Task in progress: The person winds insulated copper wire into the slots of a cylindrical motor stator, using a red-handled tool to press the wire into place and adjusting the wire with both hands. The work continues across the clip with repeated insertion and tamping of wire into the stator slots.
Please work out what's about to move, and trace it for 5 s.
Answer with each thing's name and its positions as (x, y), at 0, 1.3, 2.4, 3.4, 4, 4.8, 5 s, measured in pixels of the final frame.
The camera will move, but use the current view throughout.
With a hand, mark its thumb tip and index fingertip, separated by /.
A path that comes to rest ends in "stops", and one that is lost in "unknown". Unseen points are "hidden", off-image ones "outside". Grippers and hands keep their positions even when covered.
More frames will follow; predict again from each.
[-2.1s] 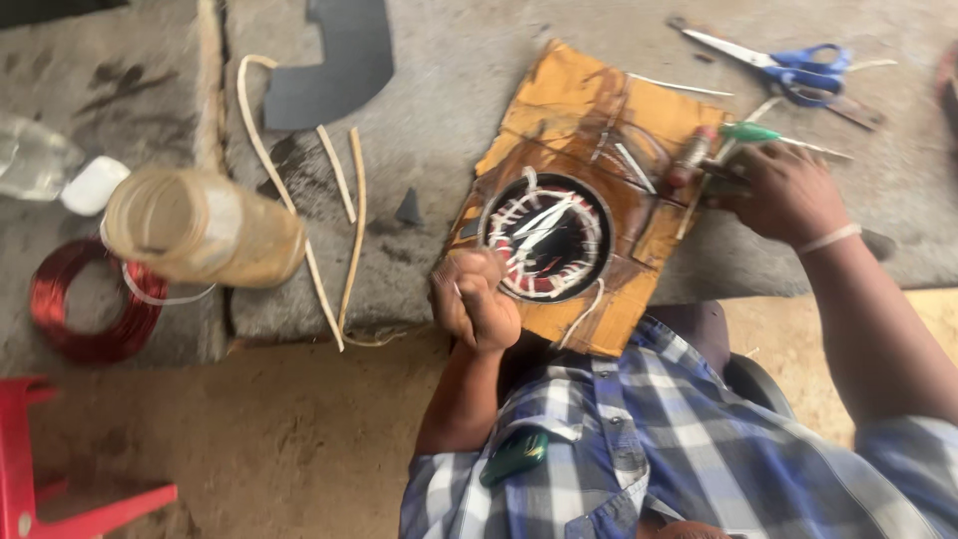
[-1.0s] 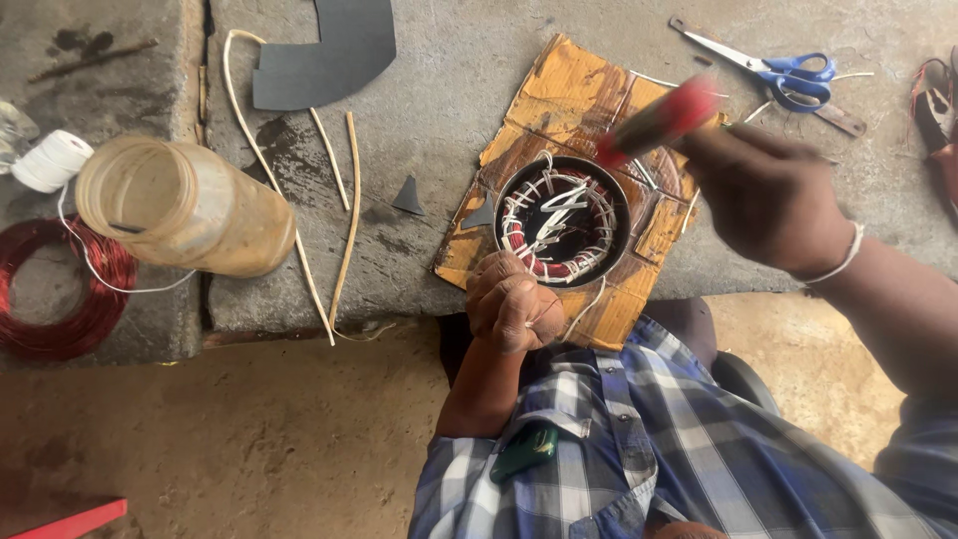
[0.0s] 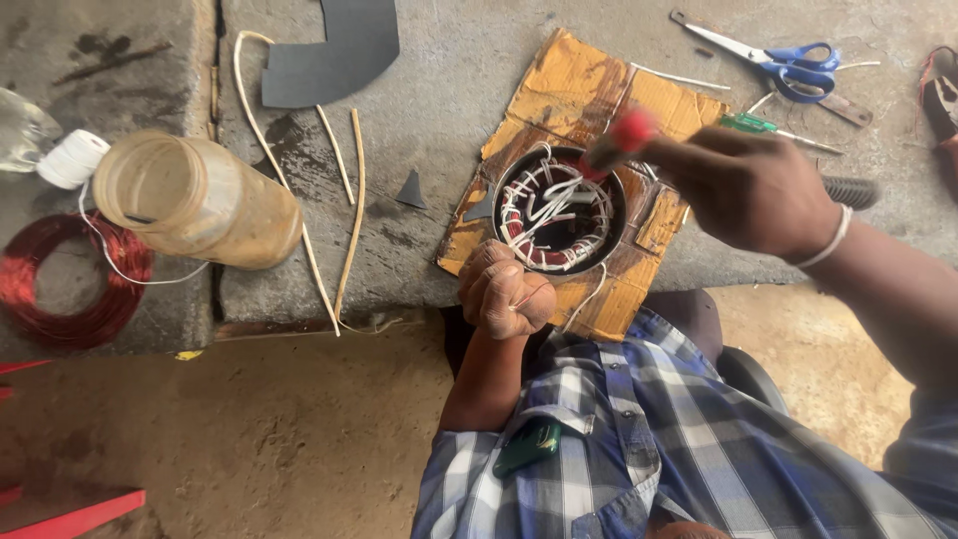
red-tipped mallet with black grip: (718, 168) (711, 229) stops
left hand: (514, 286)/(509, 267) (605, 141)/(608, 134) (552, 142)/(533, 125) (501, 137)/(497, 131) stops
right hand: (675, 165)/(649, 148) (690, 238)/(697, 200) (608, 147)/(626, 154) (604, 160)/(617, 159) (622, 123)/(638, 127) (635, 123)/(655, 137) (641, 120)/(661, 133)

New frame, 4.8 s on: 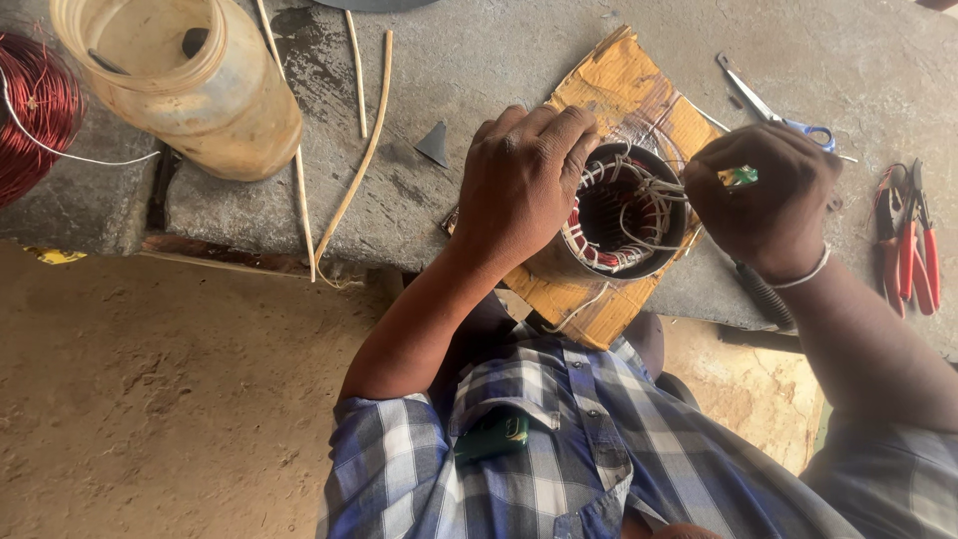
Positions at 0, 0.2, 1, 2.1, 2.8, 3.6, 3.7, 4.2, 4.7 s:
left hand: (594, 137)/(583, 130) (590, 135)/(579, 132) (597, 138)/(588, 126) (591, 142)/(583, 130) (595, 140)/(584, 130) (611, 189)/(594, 187) (615, 193)/(600, 189) (614, 200)/(597, 196) (609, 232)/(598, 220)
right hand: (696, 161)/(709, 179) (701, 159)/(714, 177) (673, 185)/(690, 194) (679, 186)/(694, 207) (698, 162)/(707, 178) (685, 158)/(711, 178) (682, 161)/(706, 181) (660, 171)/(690, 172) (674, 202)/(634, 179)

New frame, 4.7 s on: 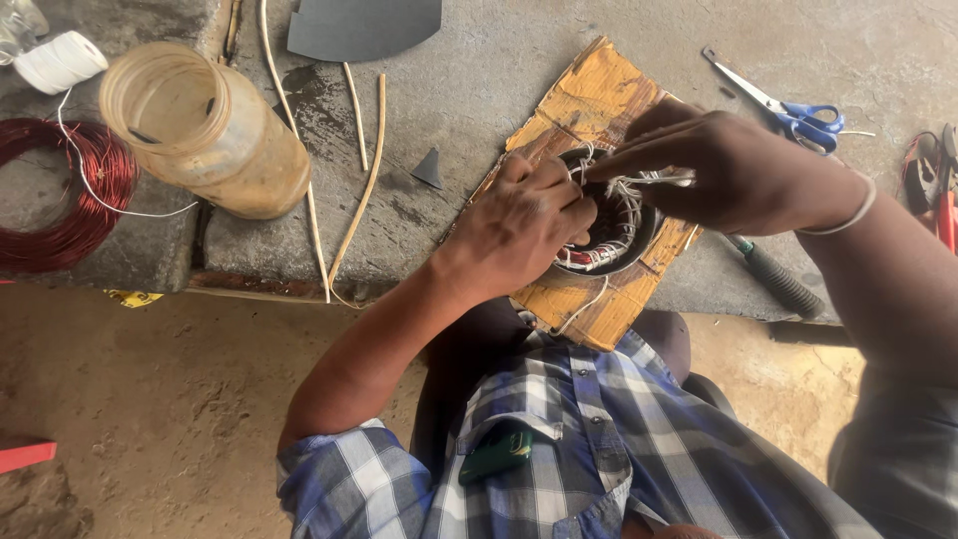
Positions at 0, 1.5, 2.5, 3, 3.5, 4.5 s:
green-handled screwdriver: (801, 193) (801, 193) (886, 169) (936, 155) (719, 115) hidden
left hand: (588, 231)/(577, 221) (561, 337)/(562, 307) (567, 237)/(575, 226) (571, 243)/(576, 228) (582, 241)/(585, 232) (558, 248)/(568, 234)
right hand: (636, 195)/(590, 178) (587, 319)/(571, 308) (724, 174)/(728, 156) outside/(928, 158) (770, 101)/(723, 116) (723, 128)/(723, 151)

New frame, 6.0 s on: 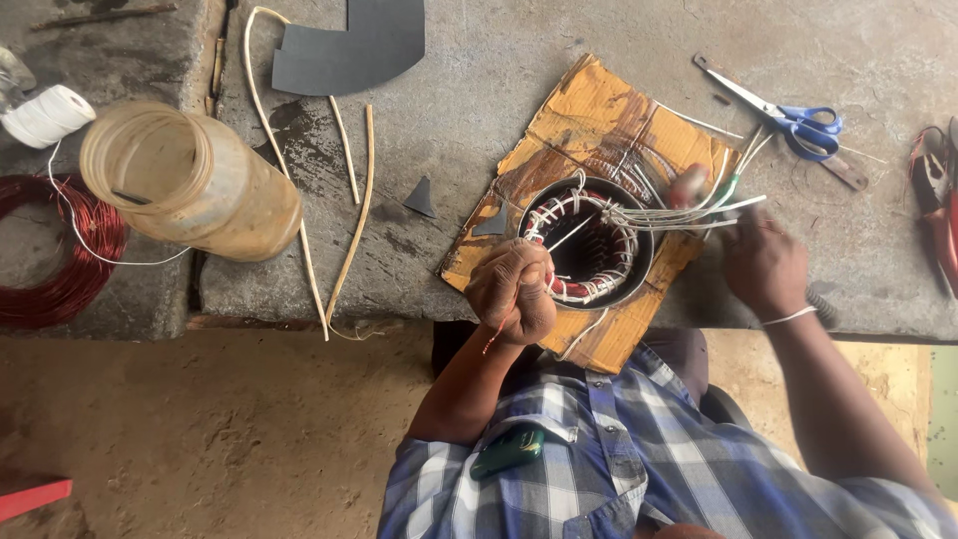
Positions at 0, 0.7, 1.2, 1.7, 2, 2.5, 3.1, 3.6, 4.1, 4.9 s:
red-tipped mallet with black grip: (748, 240) (754, 186) (768, 166) (742, 211) stops
left hand: (530, 266)/(538, 246) (538, 265)/(546, 252) (534, 260)/(542, 251) (543, 297)/(556, 278) (497, 207)/(510, 243) (519, 151)/(535, 164) (629, 248)/(629, 238) (614, 249)/(610, 245) (621, 263)/(615, 262) (615, 264)/(624, 250)
right hand: (724, 225)/(737, 202) (730, 179)/(700, 180) (737, 167)/(733, 146) (657, 127)/(586, 118) (670, 169)/(571, 168) (660, 277)/(660, 237) (621, 319)/(627, 318) (614, 355)/(611, 345) (625, 345)/(631, 327) (635, 325)/(655, 303)

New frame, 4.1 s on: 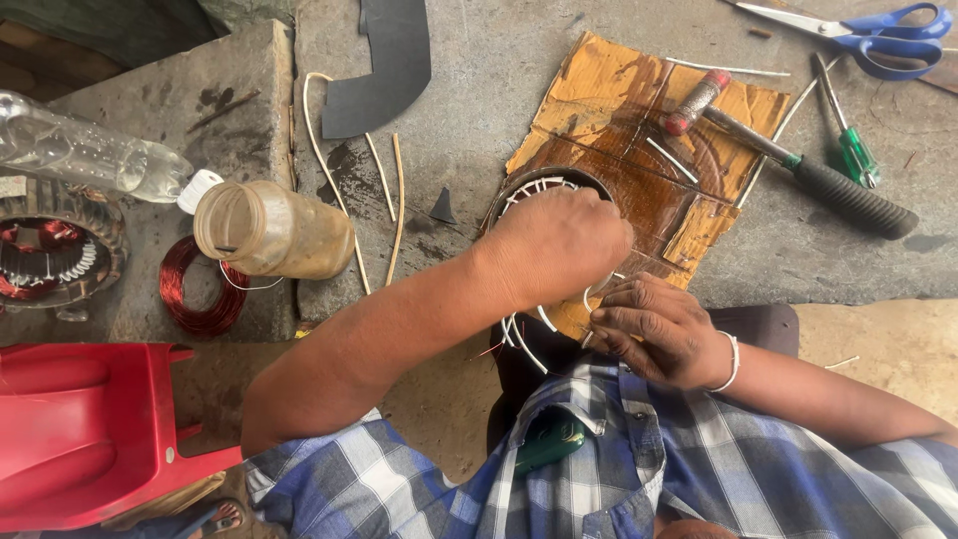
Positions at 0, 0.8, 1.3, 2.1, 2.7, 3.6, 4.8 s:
left hand: (600, 249)/(596, 249) (593, 251)/(596, 237) (592, 258)/(597, 234) (586, 243)/(585, 229) (592, 248)/(592, 230) (596, 242)/(602, 222) (593, 231)/(592, 222)
right hand: (606, 332)/(602, 314) (625, 310)/(636, 287) (625, 309)/(627, 296) (653, 277)/(651, 263) (689, 250)/(714, 204) (633, 241)/(638, 230) (600, 253)/(602, 238)

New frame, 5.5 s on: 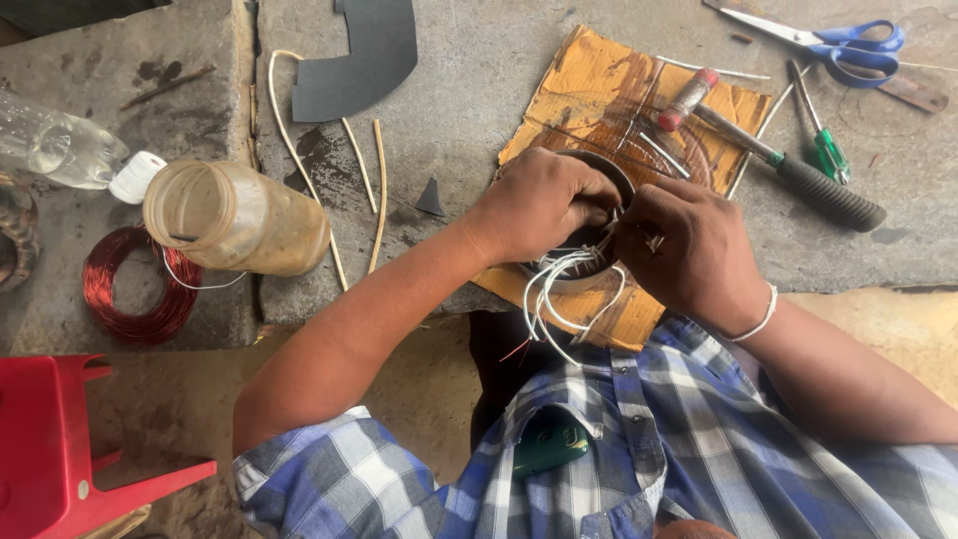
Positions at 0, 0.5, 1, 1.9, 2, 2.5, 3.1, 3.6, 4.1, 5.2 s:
dark green phone: (552, 445) (552, 445) (552, 445) (552, 445) (552, 445) (552, 445) (552, 445) (552, 445) (552, 445) (534, 493)
left hand: (601, 212)/(614, 201) (596, 225)/(604, 204) (595, 198)/(622, 175) (592, 223)/(602, 208) (585, 190)/(595, 183) (631, 131)/(640, 106) (610, 224)/(612, 202) (613, 243)/(617, 222) (585, 216)/(587, 206) outside/(568, 494)
right hand: (620, 239)/(636, 231) (615, 241)/(630, 228) (619, 247)/(622, 235) (611, 241)/(628, 230) (615, 237)/(624, 231) (652, 202)/(640, 195) (648, 223)/(648, 212) (685, 228)/(689, 217) (691, 278)/(697, 266) (701, 307)/(694, 295)

